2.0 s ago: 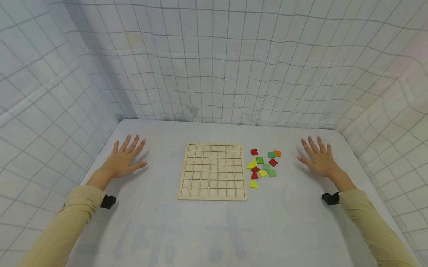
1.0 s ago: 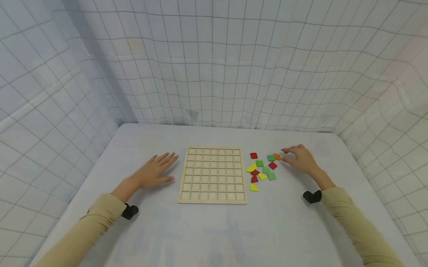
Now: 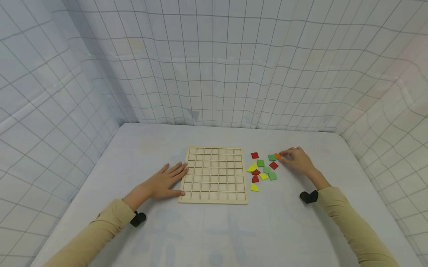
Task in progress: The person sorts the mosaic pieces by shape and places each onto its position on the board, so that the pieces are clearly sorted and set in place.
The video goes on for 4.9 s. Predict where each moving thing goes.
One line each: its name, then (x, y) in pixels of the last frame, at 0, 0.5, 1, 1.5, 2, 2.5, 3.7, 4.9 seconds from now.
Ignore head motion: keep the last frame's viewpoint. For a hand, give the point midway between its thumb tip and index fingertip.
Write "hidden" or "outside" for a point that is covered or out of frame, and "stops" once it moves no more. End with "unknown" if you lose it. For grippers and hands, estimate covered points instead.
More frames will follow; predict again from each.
orange square tile: (278, 156) (278, 156) (280, 153) (276, 150) (270, 150) (260, 149) (242, 149) (238, 151)
right hand: (273, 157) (274, 157) (276, 154) (273, 152) (265, 151) (255, 150) (237, 150) (233, 152)

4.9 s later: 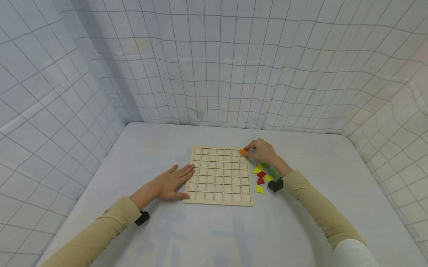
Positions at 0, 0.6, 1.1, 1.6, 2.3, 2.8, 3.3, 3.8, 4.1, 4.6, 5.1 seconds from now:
red square tile: (260, 157) (260, 157) (260, 157) (260, 157) (260, 157) (260, 157) (260, 157) (259, 155) (257, 154) (255, 152) (250, 151)
right hand: (238, 153) (237, 153) (243, 150) (250, 152) (254, 156) (255, 157) (255, 157) (253, 156) (252, 154) (249, 153) (245, 152)

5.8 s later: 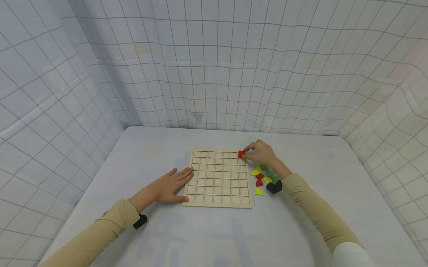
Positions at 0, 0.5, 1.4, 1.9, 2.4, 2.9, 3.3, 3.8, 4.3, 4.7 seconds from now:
right hand: (236, 155) (232, 155) (228, 155) (228, 156) (229, 155) (236, 153) (242, 152) (249, 154) (256, 159) (258, 163)

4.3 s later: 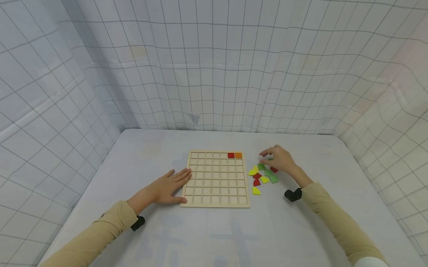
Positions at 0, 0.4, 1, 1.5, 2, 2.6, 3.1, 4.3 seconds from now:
lime green square tile: (261, 167) (261, 167) (261, 167) (261, 166) (261, 166) (260, 163) (255, 160) (239, 158)
right hand: (253, 159) (255, 163) (255, 166) (255, 167) (255, 167) (254, 164) (249, 161) (232, 159)

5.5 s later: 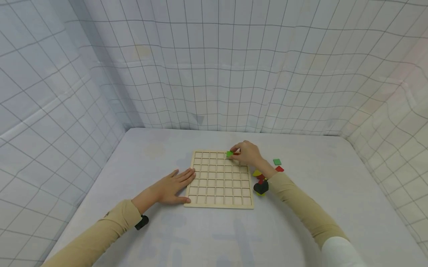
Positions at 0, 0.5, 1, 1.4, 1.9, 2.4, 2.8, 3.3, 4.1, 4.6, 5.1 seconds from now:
right hand: (223, 155) (222, 155) (221, 155) (221, 155) (224, 154) (231, 153) (237, 152) (246, 152) (263, 155) (270, 158) (274, 161)

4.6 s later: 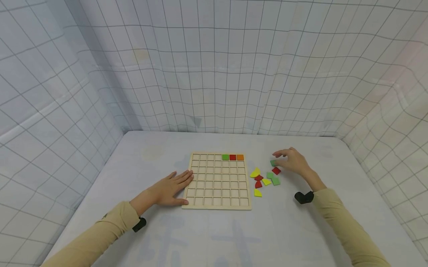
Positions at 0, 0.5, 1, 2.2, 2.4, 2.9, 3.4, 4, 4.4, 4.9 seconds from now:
mint green square tile: (274, 163) (274, 163) (274, 163) (273, 161) (272, 161) (266, 158) (257, 157) (243, 157) (237, 156) (228, 155)
right hand: (267, 159) (271, 162) (271, 163) (270, 163) (269, 162) (262, 159) (253, 159) (240, 158) (233, 158) (224, 157)

